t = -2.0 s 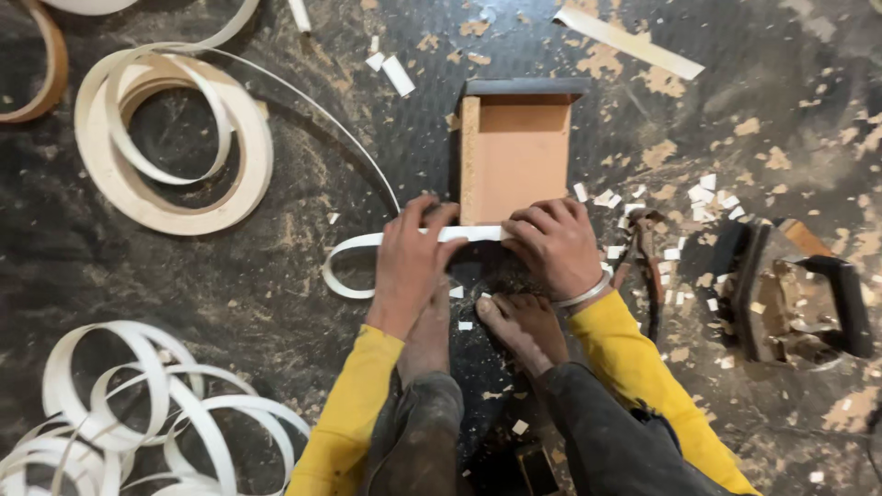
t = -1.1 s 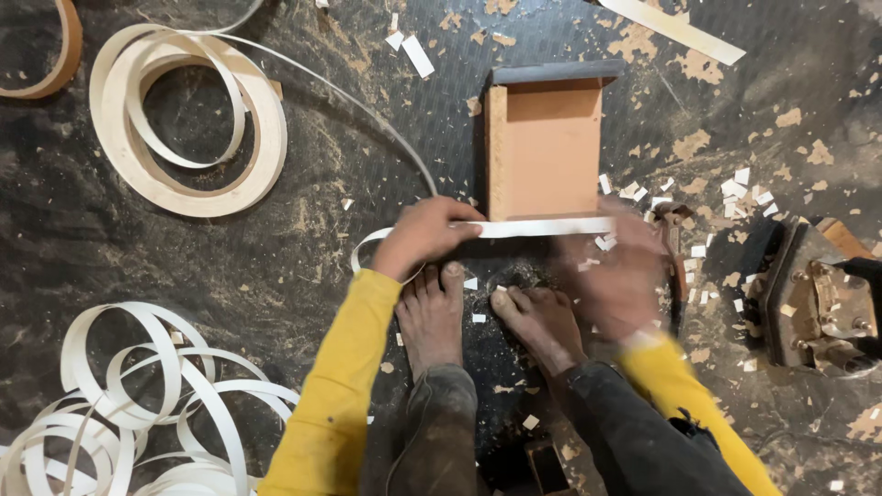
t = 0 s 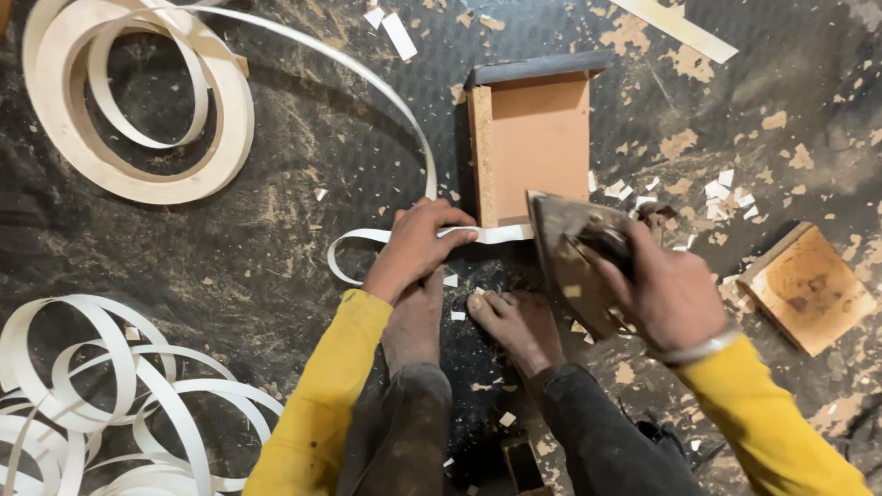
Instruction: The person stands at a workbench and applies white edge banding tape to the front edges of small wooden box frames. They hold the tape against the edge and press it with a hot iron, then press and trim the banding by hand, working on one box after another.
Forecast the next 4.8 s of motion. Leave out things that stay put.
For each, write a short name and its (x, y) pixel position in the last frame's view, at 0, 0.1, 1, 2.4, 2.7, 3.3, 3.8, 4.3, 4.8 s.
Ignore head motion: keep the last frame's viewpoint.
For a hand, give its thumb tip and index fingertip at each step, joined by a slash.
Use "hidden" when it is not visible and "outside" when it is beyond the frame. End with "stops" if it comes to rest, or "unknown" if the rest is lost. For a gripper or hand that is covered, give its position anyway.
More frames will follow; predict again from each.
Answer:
small wooden box frame: (533, 149) (533, 149) (533, 149) (552, 147) (549, 152) (554, 171) (570, 202) (570, 219) (571, 219)
old clothes iron with black handle: (590, 262) (576, 250) (665, 249) (814, 299) stops
white edge banding strip: (469, 234) (467, 235) (434, 247) (441, 234) (451, 243) (447, 246) (396, 225) (381, 226) (264, 297)
left hand: (473, 238)/(470, 228) (476, 239)/(472, 231) (453, 238)/(448, 227) (511, 143)/(498, 167) (511, 143)/(489, 166) (510, 155)/(477, 156) (528, 168)/(508, 144) (528, 172)/(519, 163) (479, 208)/(467, 192)
right hand: (597, 261)/(620, 224) (581, 265)/(608, 238) (496, 308)/(479, 286) (456, 250)/(480, 171) (448, 256)/(459, 188) (440, 278)/(411, 230) (411, 260)/(376, 225) (404, 239)/(367, 209) (492, 283)/(517, 235)

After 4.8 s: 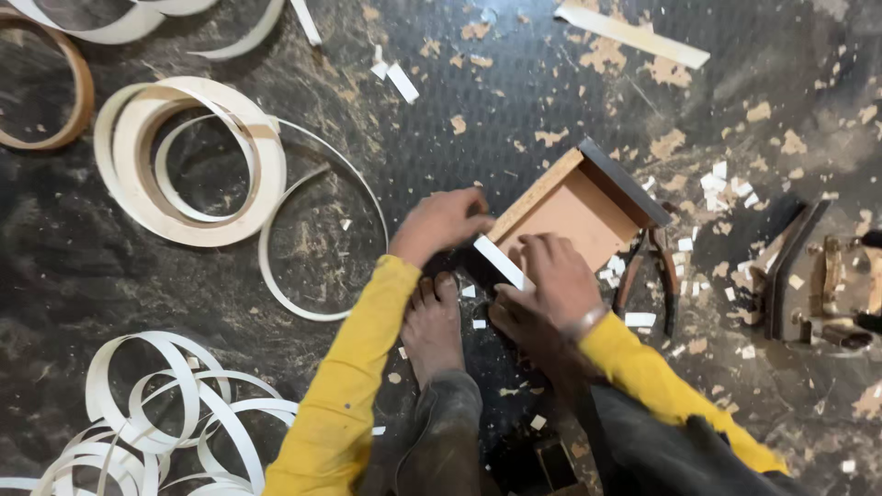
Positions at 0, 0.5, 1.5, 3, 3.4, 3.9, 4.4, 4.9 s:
small wooden box frame: (572, 223) (579, 216) (516, 177) (512, 193) stops
white edge banding strip: (303, 311) (303, 311) (303, 311) (430, 309) (458, 293) (499, 259) (492, 259) (489, 261)
left hand: (488, 223)/(477, 210) (488, 255)/(483, 252) (499, 255)/(500, 227) (536, 247)/(535, 239) (570, 254)/(571, 244) (574, 253)/(579, 230) (567, 262)/(565, 239) (564, 259)/(560, 244)
right hand: (507, 290)/(525, 243) (530, 295)/(526, 266) (541, 162)/(565, 128) (590, 265)/(616, 225) (587, 260)/(581, 248) (594, 249)/(602, 228) (593, 251)/(597, 233) (581, 254)/(584, 233)

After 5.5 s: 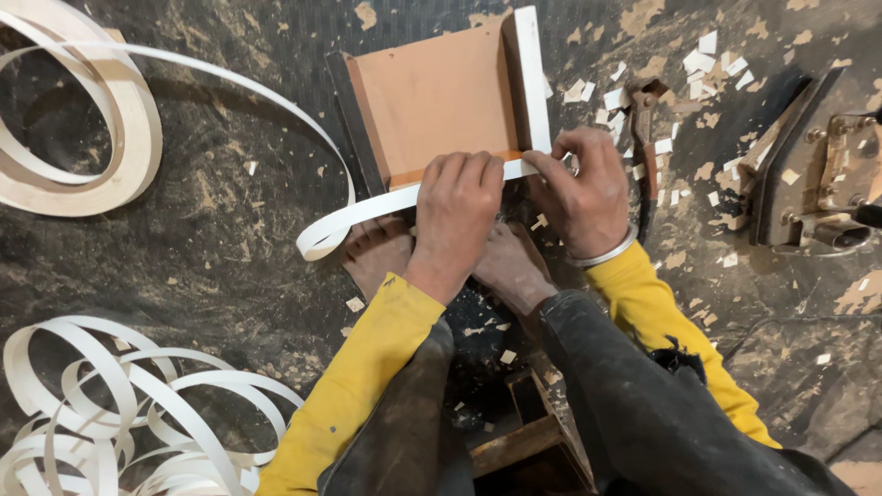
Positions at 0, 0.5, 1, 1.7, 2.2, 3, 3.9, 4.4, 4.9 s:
old clothes iron with black handle: (824, 168) (838, 154) (791, 176) (571, 124) (540, 119) (475, 118) (402, 101) (411, 100) (482, 111)
white edge banding strip: (402, 198) (358, 133) (365, 130) (365, 134) (351, 138) (373, 134) (324, 142) (339, 139) (314, 152)
left hand: (486, 188)/(494, 162) (451, 134)/(453, 105) (450, 128)/(458, 96) (453, 132)/(458, 105) (384, 140)/(392, 123) (361, 151)/(348, 124) (318, 153)/(312, 133) (315, 150)/(308, 141) (253, 172)/(235, 192)
right hand: (533, 172)/(531, 154) (473, 263)/(453, 240) (486, 246)/(467, 228) (551, 92)/(574, 87) (496, 99)/(532, 72) (402, 89)/(461, 78) (291, 100)/(362, 89) (341, 102)/(405, 85) (420, 95)/(479, 75)

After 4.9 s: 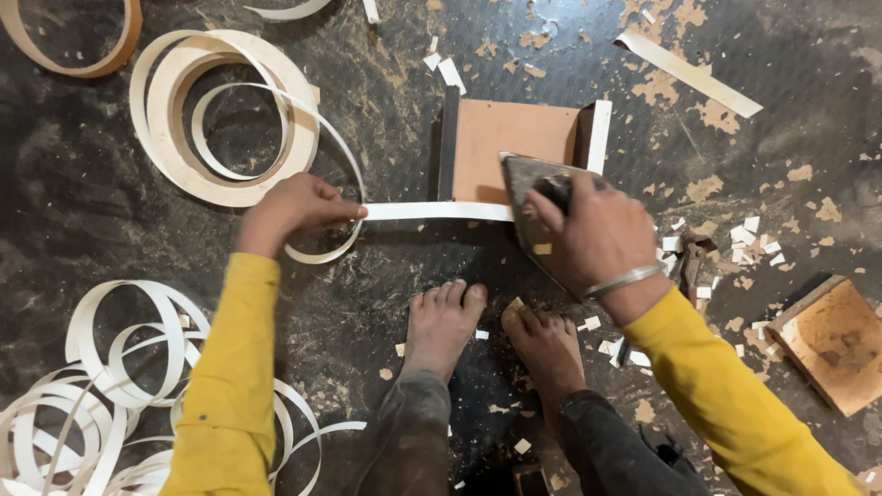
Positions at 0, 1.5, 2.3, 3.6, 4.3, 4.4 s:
old clothes iron with black handle: (551, 220) (532, 205) (556, 212) (475, 201) (828, 379) (835, 386)
white edge banding strip: (407, 211) (442, 206) (450, 206) (400, 204) (441, 206) (444, 206)
left hand: (362, 212)/(336, 223) (433, 209)/(431, 192) (436, 204)/(433, 198) (398, 207)/(393, 199) (434, 205)/(429, 192) (438, 203)/(428, 193)
right hand: (532, 196)/(577, 195) (498, 176)/(546, 180) (531, 183)/(572, 186) (419, 202)/(466, 197) (531, 343)/(517, 319) (526, 340)/(513, 318)

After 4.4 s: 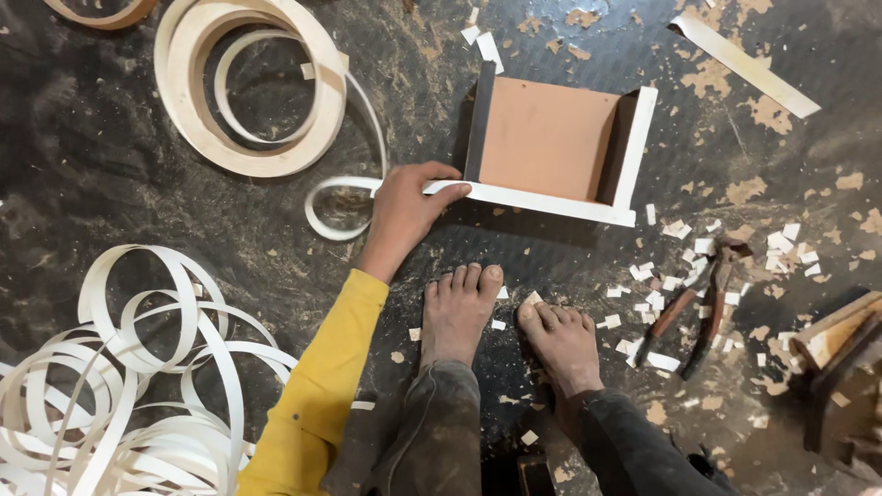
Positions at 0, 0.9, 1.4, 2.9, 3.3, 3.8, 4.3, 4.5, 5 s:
small wooden box frame: (554, 145) (562, 184) (562, 180) (571, 210) stops
old clothes iron with black handle: (852, 402) (870, 405) stops
white edge banding strip: (469, 190) (492, 246) (443, 251) (500, 249) stops
left hand: (463, 187)/(454, 176) (476, 253)/(460, 207) (527, 260)/(528, 242) (498, 158)/(484, 138) (482, 151)/(488, 155) (488, 151)/(485, 161) stops
right hand: (538, 332)/(527, 309) (562, 256)/(564, 237) (557, 257)/(562, 238) (613, 226)/(662, 191) (663, 226)/(675, 187) (647, 268)/(630, 262) (627, 282)/(622, 287) (626, 282)/(631, 290) (610, 286)/(624, 291)

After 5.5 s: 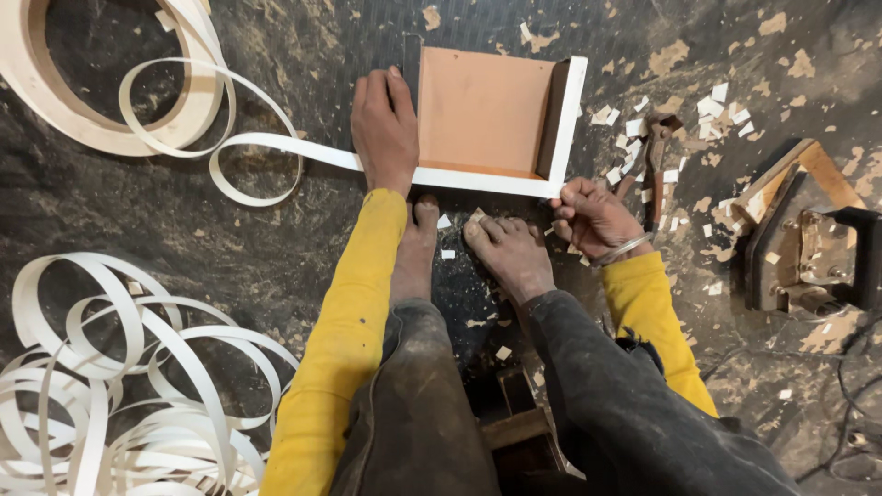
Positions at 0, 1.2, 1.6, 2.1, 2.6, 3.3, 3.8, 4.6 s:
small wooden box frame: (491, 117) (494, 119) (495, 118) (494, 118) (492, 114) (492, 69) stops
white edge banding strip: (427, 176) (427, 177) (427, 177) (427, 177) (427, 177) (418, 153) (417, 153) (312, 191)
left hand: (394, 72)/(395, 92) (397, 74)/(397, 91) (396, 74)/(397, 88) (396, 72)/(398, 87) (391, 77)/(398, 93) (411, 149)/(400, 138) (419, 152)/(407, 152) (402, 147)/(393, 144)
right hand: (566, 187)/(565, 191) (565, 193)/(569, 193) (570, 185)/(576, 199) (488, 248)/(476, 229) (523, 120)/(575, 79) (464, 156)/(452, 135) (455, 190)/(431, 150) (458, 201)/(433, 147)

